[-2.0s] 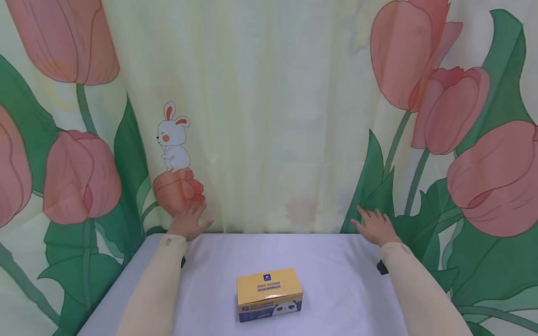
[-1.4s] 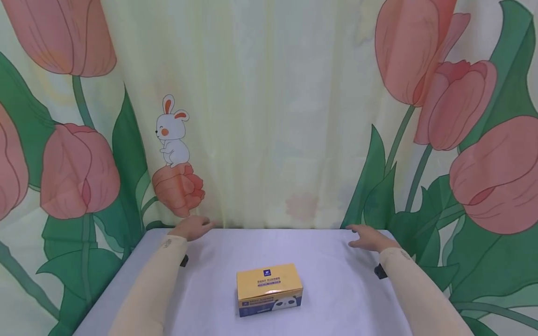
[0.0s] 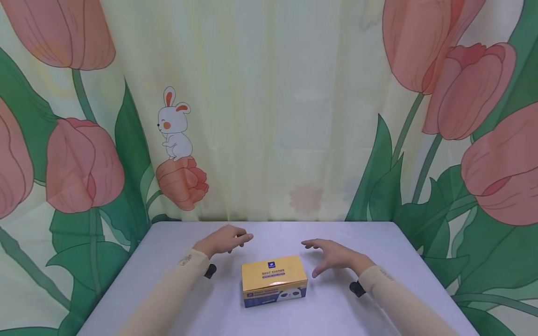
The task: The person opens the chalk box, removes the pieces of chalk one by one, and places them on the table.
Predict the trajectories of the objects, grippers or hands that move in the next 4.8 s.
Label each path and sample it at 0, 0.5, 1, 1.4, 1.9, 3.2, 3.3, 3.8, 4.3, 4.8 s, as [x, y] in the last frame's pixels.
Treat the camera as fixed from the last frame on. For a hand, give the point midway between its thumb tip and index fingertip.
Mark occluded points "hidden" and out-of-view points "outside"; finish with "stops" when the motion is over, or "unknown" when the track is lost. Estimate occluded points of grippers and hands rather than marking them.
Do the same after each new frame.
yellow and blue chalk box: [274, 281] [274, 281] [276, 276] [280, 267] [281, 267] [281, 267] [282, 267] [279, 265] stops
left hand: [253, 242] [258, 255] [264, 266] [269, 262] [273, 265] [271, 263] [271, 261] [269, 233] [264, 225] [277, 249]
right hand: [310, 260] [303, 271] [302, 271] [306, 265] stops

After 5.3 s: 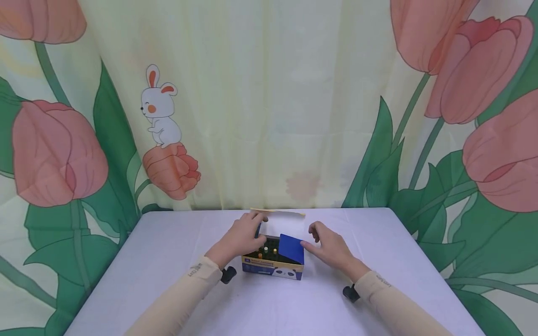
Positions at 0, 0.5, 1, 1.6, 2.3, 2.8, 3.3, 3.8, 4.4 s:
left hand: [267, 230] [255, 235] [263, 229] [266, 233] [260, 238] stops
right hand: [307, 240] [276, 256] [312, 238] [323, 239] [302, 249] [304, 248] [302, 245] [302, 238] [308, 228]

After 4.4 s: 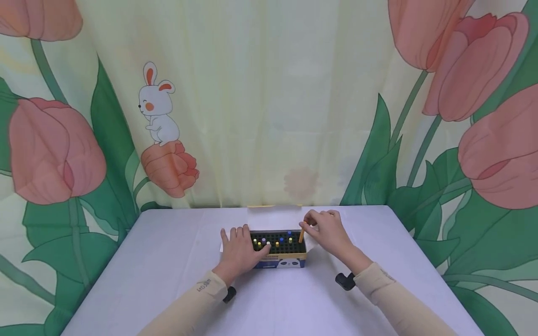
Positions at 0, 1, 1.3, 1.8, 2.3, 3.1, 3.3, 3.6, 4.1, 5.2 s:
orange chalk stick: [302, 234] [333, 216] [344, 216] [353, 230] [360, 242] [361, 251] stops
right hand: [306, 226] [335, 202] [344, 202] [355, 217] [361, 231] [362, 241] [363, 242] [362, 242] [362, 234] [329, 212]

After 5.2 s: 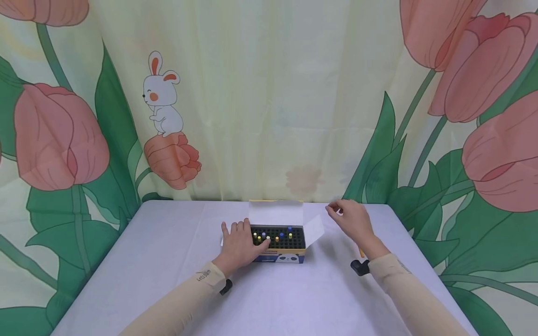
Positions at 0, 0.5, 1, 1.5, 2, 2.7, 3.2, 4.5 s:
right hand: [331, 210] [308, 208] [293, 220] [295, 234] [294, 239] [293, 239] [294, 236] [297, 223]

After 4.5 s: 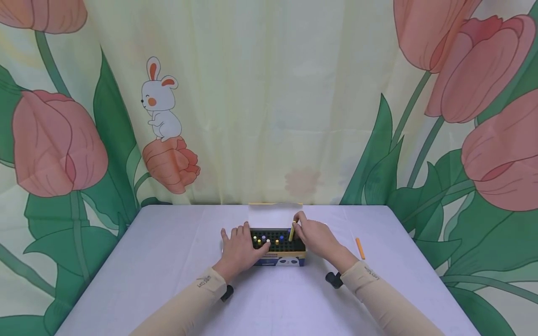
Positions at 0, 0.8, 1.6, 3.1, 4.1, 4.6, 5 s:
yellow chalk stick: [292, 233] [296, 219] [321, 211] [353, 238] [359, 252] stops
right hand: [297, 225] [302, 213] [325, 200] [354, 228] [360, 244] stops

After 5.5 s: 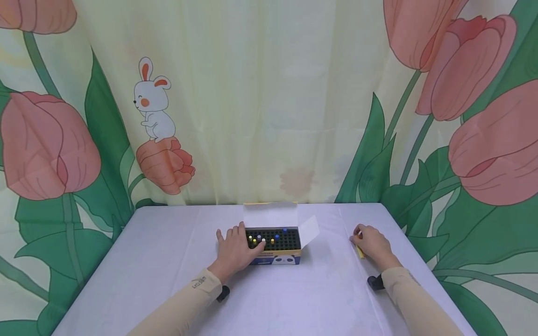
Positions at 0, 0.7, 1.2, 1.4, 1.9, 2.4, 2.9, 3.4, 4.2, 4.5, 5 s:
right hand: [358, 240] [342, 220] [320, 209] [311, 209] [298, 217] [291, 232] [289, 233] [290, 233] [288, 226] [290, 223] [292, 216]

